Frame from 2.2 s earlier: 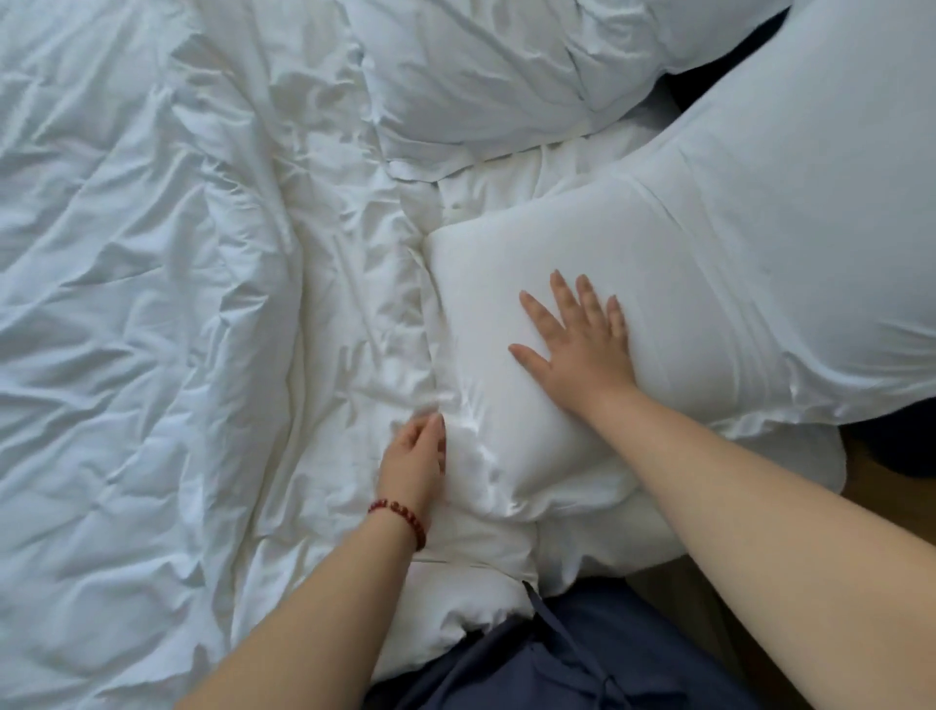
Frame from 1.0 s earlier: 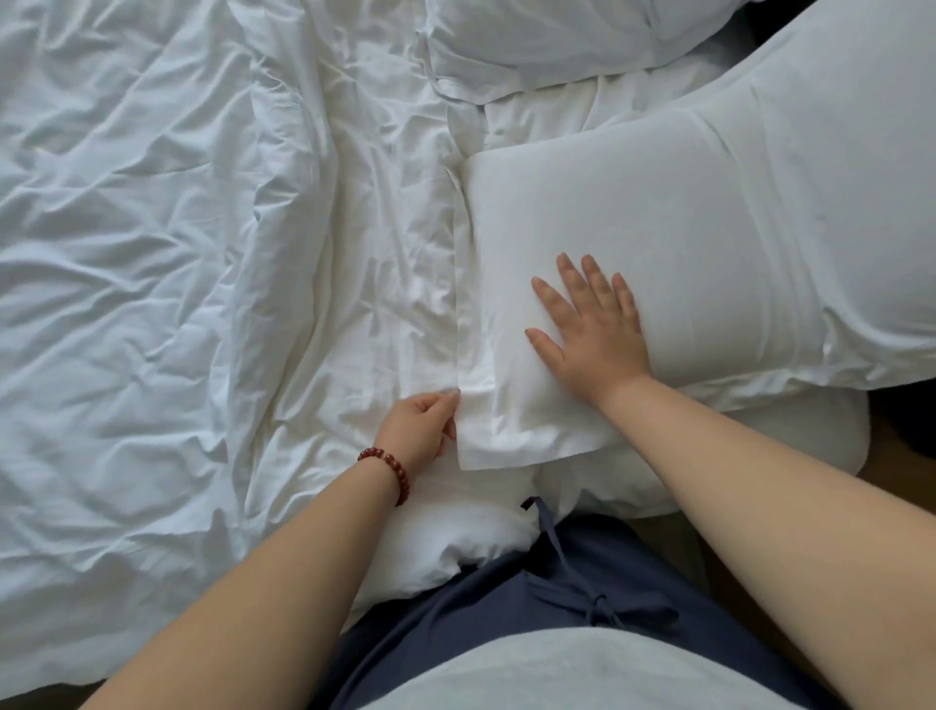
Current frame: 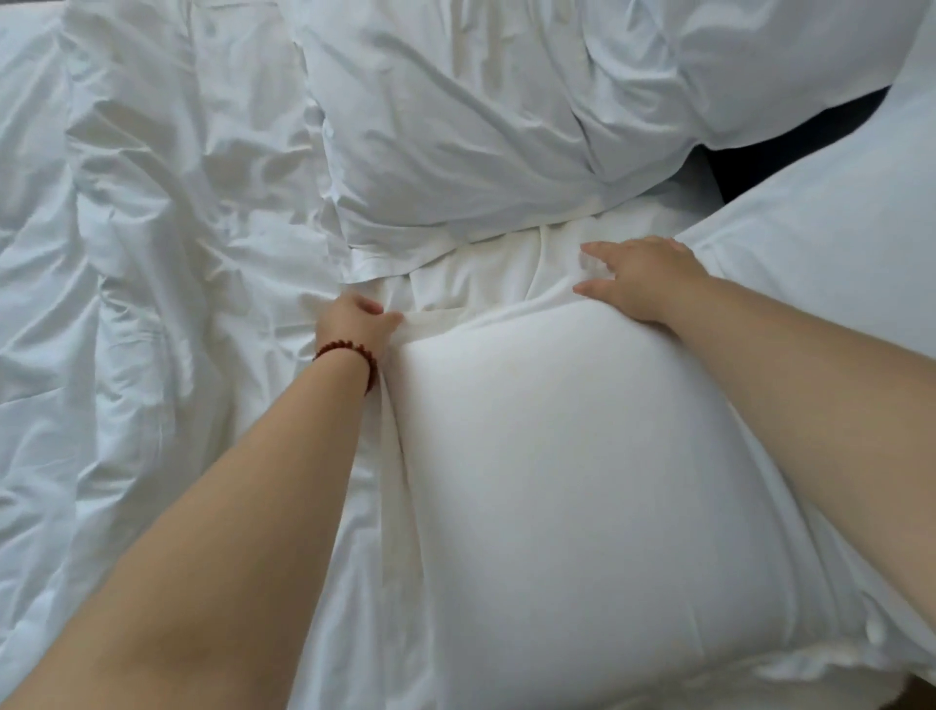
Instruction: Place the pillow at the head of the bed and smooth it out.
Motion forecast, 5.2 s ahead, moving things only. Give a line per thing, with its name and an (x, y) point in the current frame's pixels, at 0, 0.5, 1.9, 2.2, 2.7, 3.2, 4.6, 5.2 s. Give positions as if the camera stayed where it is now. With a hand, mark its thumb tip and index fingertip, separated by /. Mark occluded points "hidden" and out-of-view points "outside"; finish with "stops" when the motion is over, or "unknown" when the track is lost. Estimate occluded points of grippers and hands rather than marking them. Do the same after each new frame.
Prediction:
smooth white pillow: (739, 447) (717, 389) (689, 225) stops
wrinkled white pillow: (563, 81) (563, 81) (579, 30) (574, 24) (583, 24) (583, 11) (574, 36) (586, 37)
left hand: (400, 311)/(382, 308) (372, 284)/(363, 300) (478, 144)/(433, 80) (481, 172)/(426, 93) (454, 188)/(457, 102) (444, 176)/(468, 125) outside outside
right hand: (578, 283)/(588, 247) (588, 252)/(609, 260) (605, 56)/outside (585, 57)/outside (658, 81)/outside (628, 94)/outside outside outside

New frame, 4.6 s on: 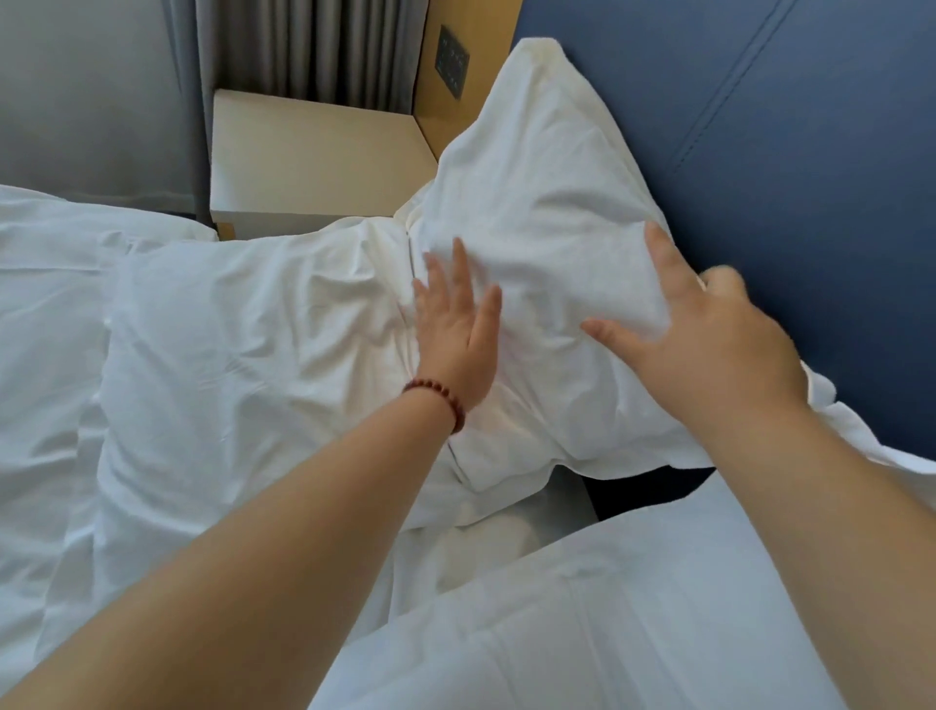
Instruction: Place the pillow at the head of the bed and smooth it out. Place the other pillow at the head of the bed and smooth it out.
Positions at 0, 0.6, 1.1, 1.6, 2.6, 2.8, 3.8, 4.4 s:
left hand: (491, 284)/(457, 240) (499, 252)/(484, 234) (447, 476)/(431, 413) outside/(443, 701) unknown
right hand: (590, 319)/(662, 224) (556, 300)/(607, 232) (533, 389)/(568, 321) outside/(520, 688) unknown

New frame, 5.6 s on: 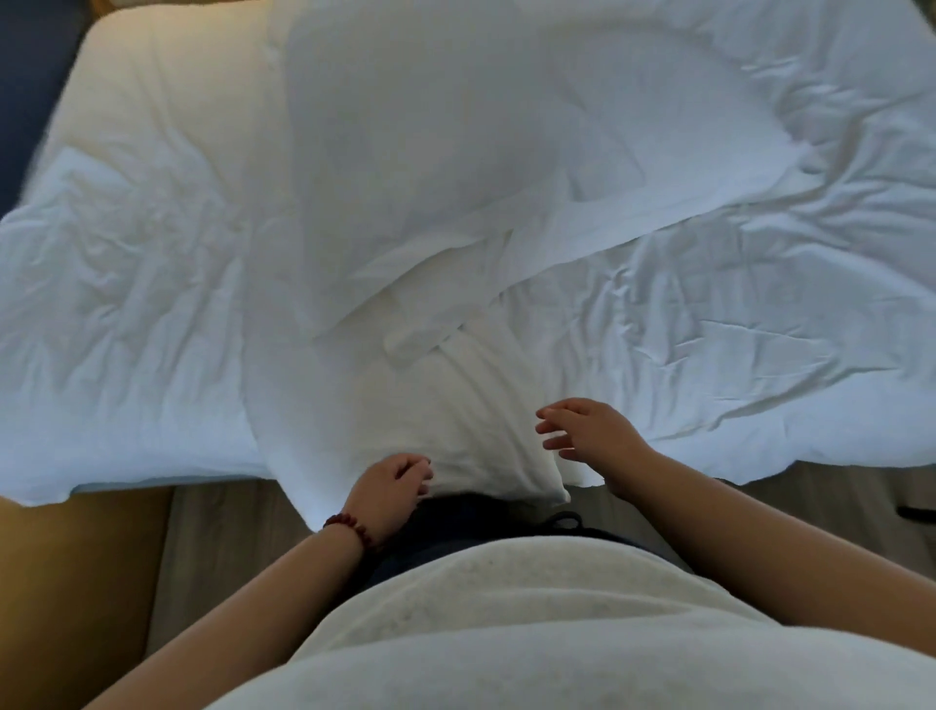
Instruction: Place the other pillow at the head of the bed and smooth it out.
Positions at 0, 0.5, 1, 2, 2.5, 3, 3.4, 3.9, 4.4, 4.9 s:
white pillow with flanged edges: (424, 124) (424, 124) (432, 161) (389, 150) (358, 165) (358, 114) (345, 131) (337, 97) outside outside
left hand: (421, 466)/(432, 470) (357, 223)/(369, 209) (322, 143)/(310, 195) (475, 143)/(403, 47) (418, 164)/(331, 73) (337, 39)/outside (246, 50)/outside (225, 16)/(185, 0) outside outside
right hand: (545, 413)/(539, 419) (451, 220)/(446, 211) (461, 113)/(513, 67) (458, 20)/(445, 27) (399, 10)/(391, 29) outside outside outside outside outside

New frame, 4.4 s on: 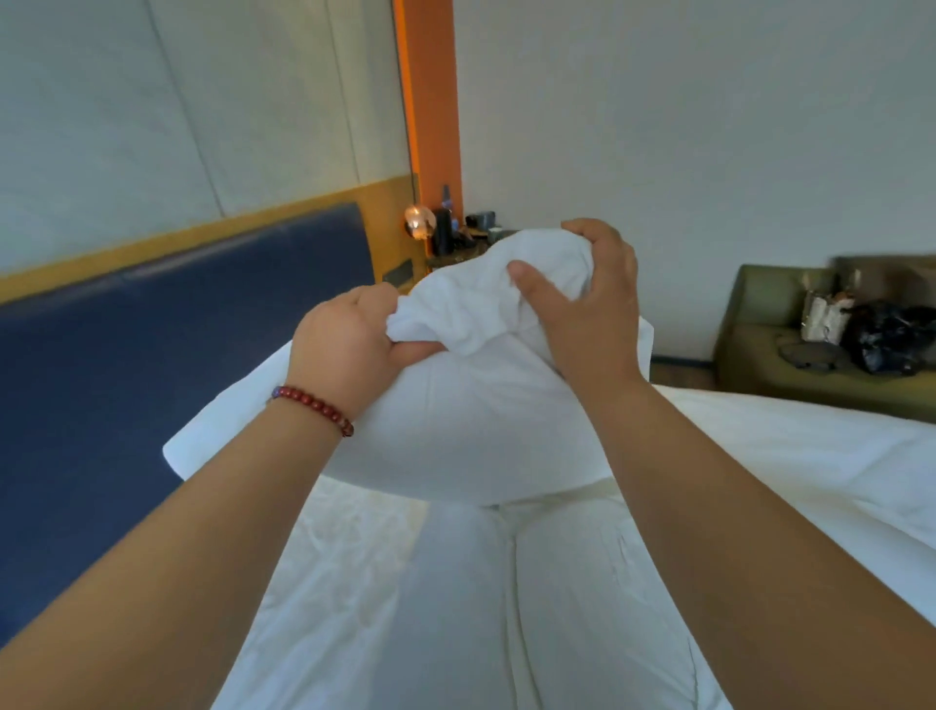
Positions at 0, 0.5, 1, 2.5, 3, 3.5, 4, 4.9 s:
white pillow with flanged edges: (453, 395) (276, 397) (247, 385) (325, 432) (301, 418) (318, 375) (377, 334) (371, 365)
left hand: (447, 324)/(390, 330) (256, 296)/(230, 281) (250, 270)/(252, 237) (310, 394)/(306, 360) (265, 363)/(245, 327) (283, 312)/(260, 279) (359, 282)/(343, 256) (371, 346)/(374, 328)
right hand: (514, 265)/(560, 226) (314, 223)/(372, 203) (295, 280)/(322, 254) (381, 465)/(431, 486) (384, 422)/(433, 426) (397, 379)/(443, 384) (433, 341)/(467, 351) (452, 400)/(458, 419)

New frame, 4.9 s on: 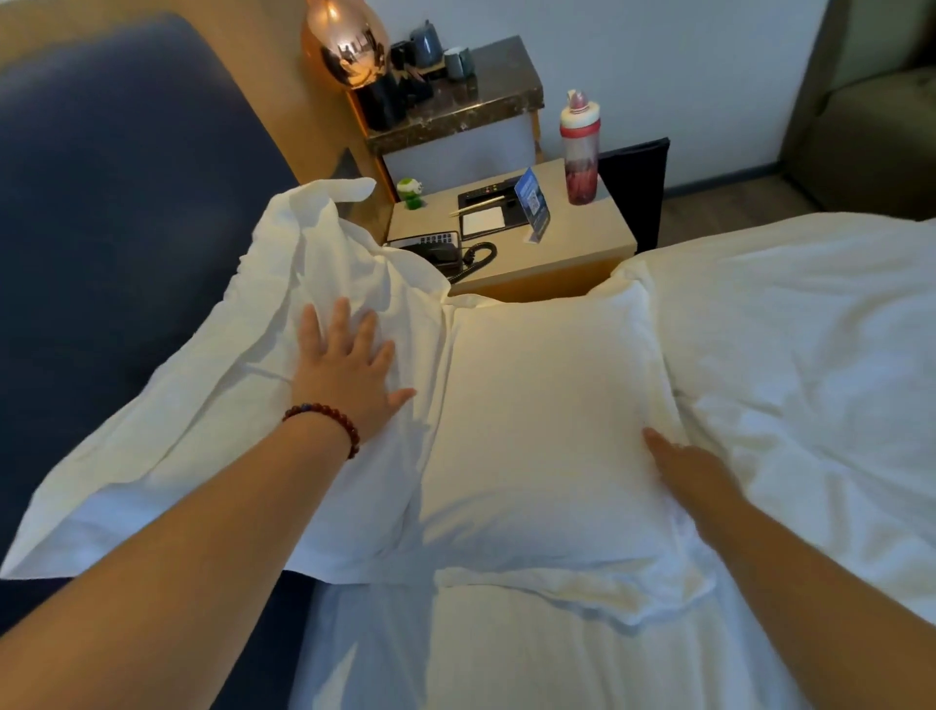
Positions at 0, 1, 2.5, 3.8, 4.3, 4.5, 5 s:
white pillow with flanged edges: (431, 425) (444, 426) (450, 451) (401, 430) (407, 439) (418, 447) (441, 397)
left hand: (416, 384)/(392, 330) (439, 565)/(431, 573) (158, 601)/(175, 593) (122, 432)/(61, 407) (91, 440)/(117, 472) (97, 442)/(141, 481) (35, 435)/(91, 437)
right hand: (648, 429)/(660, 456) (705, 598)/(691, 585) (494, 571)/(487, 585) (233, 342)/(199, 303) (233, 277)/(235, 292) (245, 293)/(255, 313) (223, 231)/(210, 224)

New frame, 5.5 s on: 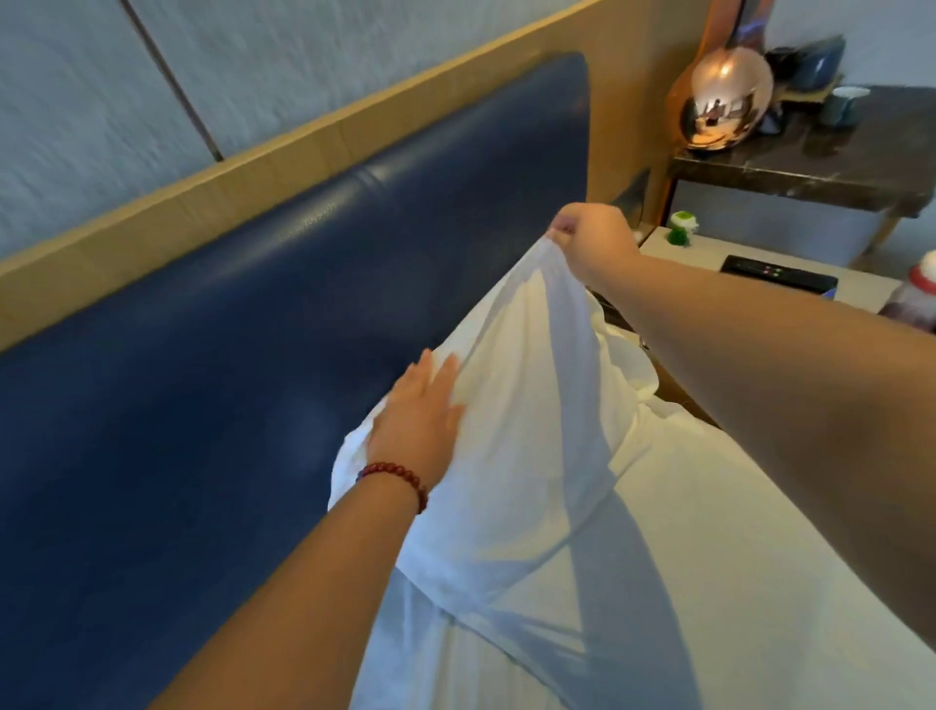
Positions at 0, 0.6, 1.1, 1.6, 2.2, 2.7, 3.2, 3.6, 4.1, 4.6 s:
white pillow with flanged edges: (607, 490) (600, 499) (576, 522) (574, 521) (559, 517) stops
left hand: (462, 399)/(445, 350) (443, 400)/(436, 376) (479, 418)/(442, 374) (474, 443)/(443, 389) (488, 674)/(533, 617) outside outside outside outside outside
right hand: (553, 231)/(553, 231) (636, 457)/(650, 431) (611, 485)/(632, 451) (625, 601)/(680, 571) outside outside outside outside outside unknown

